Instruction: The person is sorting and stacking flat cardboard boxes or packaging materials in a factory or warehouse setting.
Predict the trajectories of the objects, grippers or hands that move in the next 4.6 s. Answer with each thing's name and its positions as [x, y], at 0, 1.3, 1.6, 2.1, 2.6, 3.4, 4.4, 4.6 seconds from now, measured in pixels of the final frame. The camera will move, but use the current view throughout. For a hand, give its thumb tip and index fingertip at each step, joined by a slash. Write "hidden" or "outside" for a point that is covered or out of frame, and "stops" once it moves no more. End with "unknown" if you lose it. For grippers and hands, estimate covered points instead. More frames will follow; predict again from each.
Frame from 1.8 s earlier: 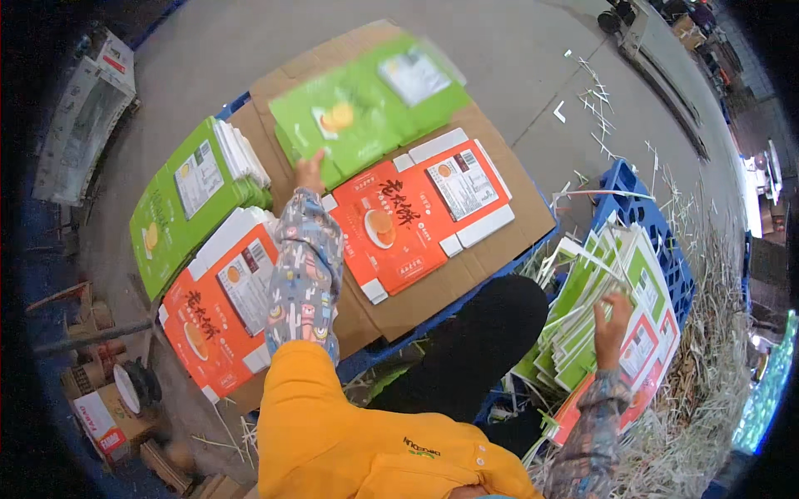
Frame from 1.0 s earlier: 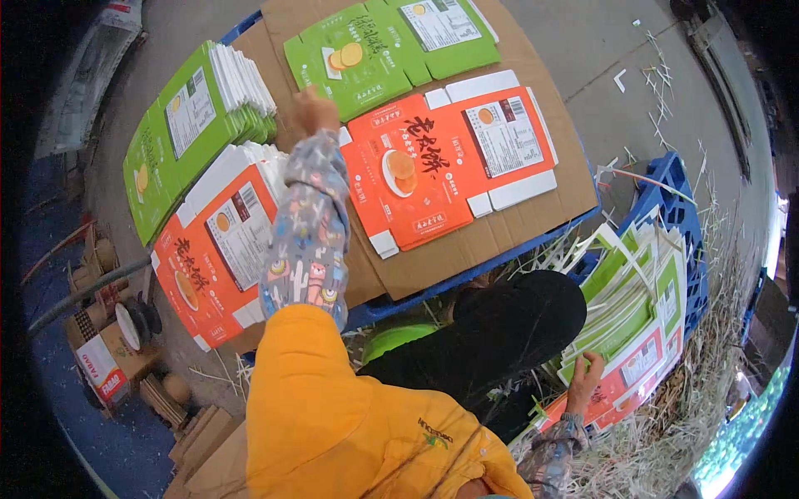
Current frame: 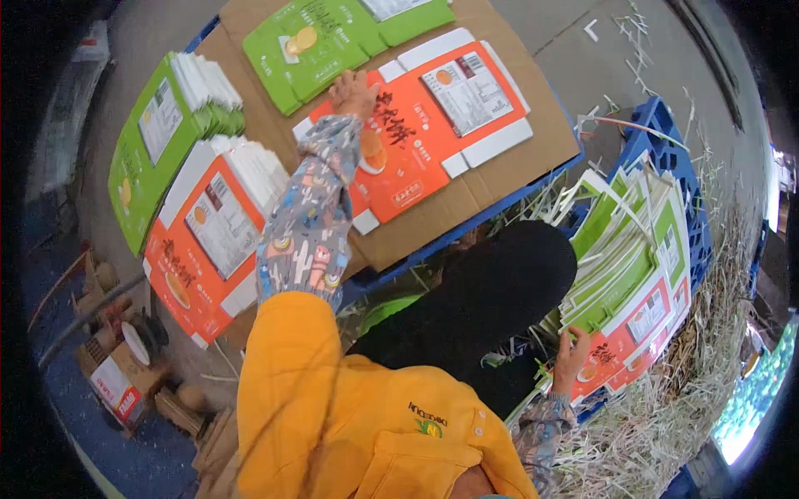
stack of orange-red flat carton blanks: [624, 339] [603, 369] [597, 364] [601, 373] [611, 392] [609, 403] [593, 382] [589, 389]
bunch of curved white trim strips: hidden [496, 415] [496, 415] [496, 415] [496, 415] [581, 436] hidden hidden
bunch of green and white trim strips: hidden hidden hidden hidden hidden hidden [524, 373] [536, 312]
left hand: [382, 86]/[365, 76] [566, 352]/[559, 346] [557, 346]/[559, 337] [559, 356]/[563, 347] [567, 361]/[565, 361] [580, 371]/[577, 369] [517, 382]/[520, 380] [517, 312]/[519, 311]
right hand: [568, 336]/[574, 332] [550, 399]/[556, 393] [555, 418]/[555, 413] [559, 423]/[557, 416] [559, 427]/[555, 417] [555, 443]/[561, 450] [558, 428]/[562, 420] [560, 441]/[564, 433]

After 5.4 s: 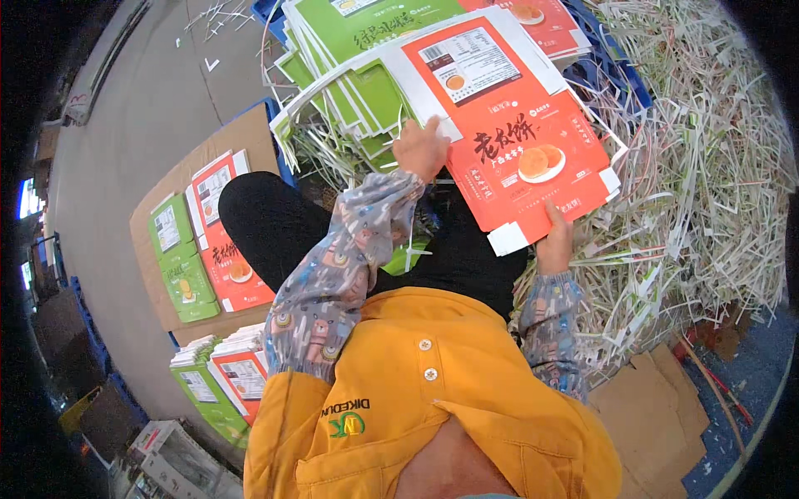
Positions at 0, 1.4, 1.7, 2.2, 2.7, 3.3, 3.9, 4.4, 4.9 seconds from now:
stack of orange-red flat carton blanks: [502, 125] [510, 131] [504, 129] [519, 155] [463, 109] [450, 128] [441, 141] [435, 137] [324, 97]
bunch of long white trim strips: hidden hidden hidden [334, 47] [328, 34] [328, 34] [328, 34] [328, 34] [557, 76]
left hand: [447, 141]/[428, 126] [277, 107]/[274, 87] [370, 121]/[348, 65] [277, 54]/[280, 42] [349, 97]/[340, 94] [403, 168]/[402, 162] [387, 177]/[390, 163] [368, 168]/[373, 159] [198, 130]/[209, 112]
right hand: [553, 202]/[554, 191] [609, 211]/[604, 199] [604, 212]/[596, 197] [628, 234]/[620, 212] [510, 197]/[512, 182] [556, 180]/[560, 176] [523, 120]/[530, 123] [524, 113]/[520, 123] [626, 96]/[626, 93]

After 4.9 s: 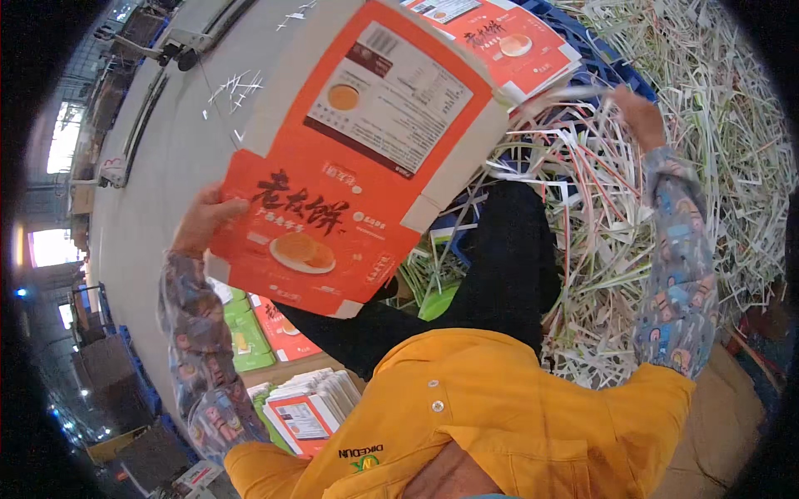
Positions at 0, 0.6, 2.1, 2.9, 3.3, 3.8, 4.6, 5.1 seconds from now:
stack of orange-red flat carton blanks: [343, 168] [255, 193] [198, 194] [373, 102] [377, 101] [250, 168] [271, 301] [274, 293]
bunch of long white trim strips: [556, 100] [617, 129] [459, 147] [469, 165] stops
left hand: [236, 207]/[244, 191] [136, 224]/[143, 201] [117, 249]/[119, 233] [273, 156]/[225, 138] [313, 166]/[305, 153] [240, 259]/[235, 252] [309, 333]/[310, 335] [313, 354]/[305, 369]
right hand: [622, 103]/[622, 99] [750, 200]/[751, 192] [434, 245]/[419, 228] [406, 63]/[396, 43] [408, 60]/[395, 42] [222, 135]/[219, 123] [260, 222]/[252, 213] [456, 133]/[466, 112]

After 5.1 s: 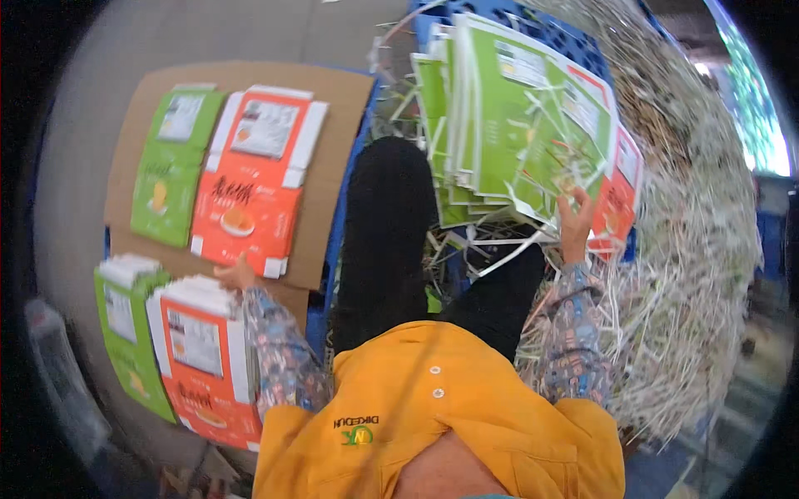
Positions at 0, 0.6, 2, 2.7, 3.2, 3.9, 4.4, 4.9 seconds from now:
bunch of green and red printed sheets: [593, 156] [593, 156] [571, 151] [566, 131] stops
bunch of long white trim strips: [537, 218] [476, 215] [510, 272] [510, 272] [493, 279] [495, 264] [592, 307] [592, 307]
left hand: [229, 257]/[209, 269] [356, 97]/[346, 82] [469, 163]/[461, 164] [469, 156]/[462, 149] [434, 272]/[428, 265] [440, 250]/[437, 237] [503, 203]/[507, 187] [474, 178]/[470, 175]
right hand: [558, 198]/[573, 191] [494, 206]/[497, 190] [564, 219]/[563, 214] [520, 212]/[522, 213] [540, 306]/[542, 305] [552, 214]/[548, 213] [524, 198]/[519, 197] [528, 199]/[522, 190]

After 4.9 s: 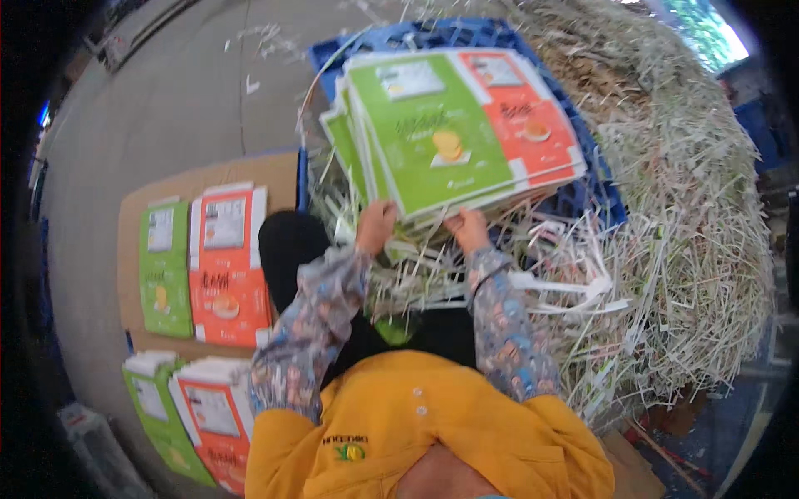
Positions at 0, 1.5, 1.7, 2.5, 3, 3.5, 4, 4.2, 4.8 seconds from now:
bunch of green and red printed sheets: [472, 125] [472, 126] [464, 130] [472, 122] [464, 117] [460, 116] [457, 117] [453, 115] [472, 145]
left hand: [394, 210]/[393, 209] [408, 202]/[410, 201] [407, 200]/[411, 199] [421, 203]/[424, 200] [399, 204]/[398, 198] [394, 195]/[398, 190] [387, 211]/[382, 203] [387, 197]/[384, 191] [395, 194]/[387, 188]
right hand: [462, 206]/[454, 200] [484, 186]/[483, 187] [477, 192]/[475, 196] [483, 195]/[483, 189] [471, 189]/[466, 188] [475, 178]/[473, 174] [472, 176]/[470, 173] [461, 179]/[456, 177] [512, 206]/[518, 197]

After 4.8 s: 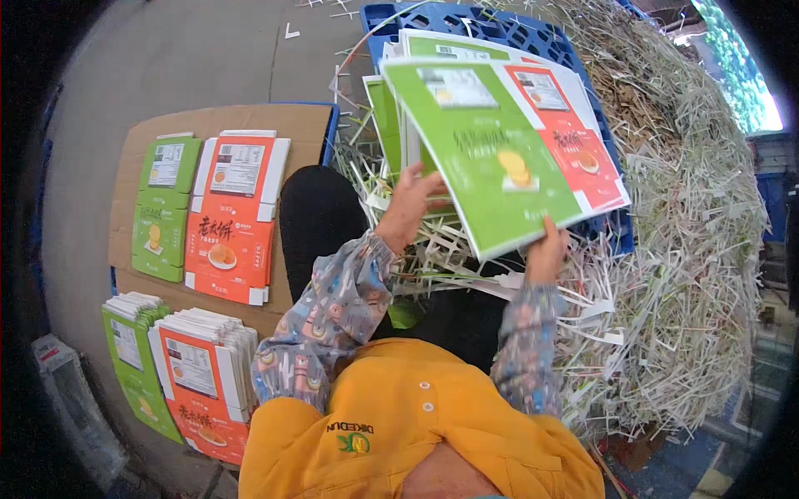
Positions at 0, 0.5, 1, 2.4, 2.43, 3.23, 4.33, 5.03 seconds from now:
bunch of green and red printed sheets: [518, 143] [507, 173] [503, 171] [512, 147] [516, 149] [531, 156] [541, 169] [541, 157]
left hand: [441, 174]/[429, 164] [390, 110]/[385, 93] [363, 155]/[374, 118] [460, 196]/[458, 190] [462, 199]/[459, 192] [449, 185]/[451, 180] [461, 240]/[465, 244] [463, 245]/[451, 240]
right hand: [546, 215]/[552, 208] [534, 268]/[531, 261] [535, 267]/[531, 261] [518, 224]/[519, 214] [523, 225]/[520, 214] [540, 256]/[534, 263] [526, 226]/[516, 215] [551, 225]/[541, 215]

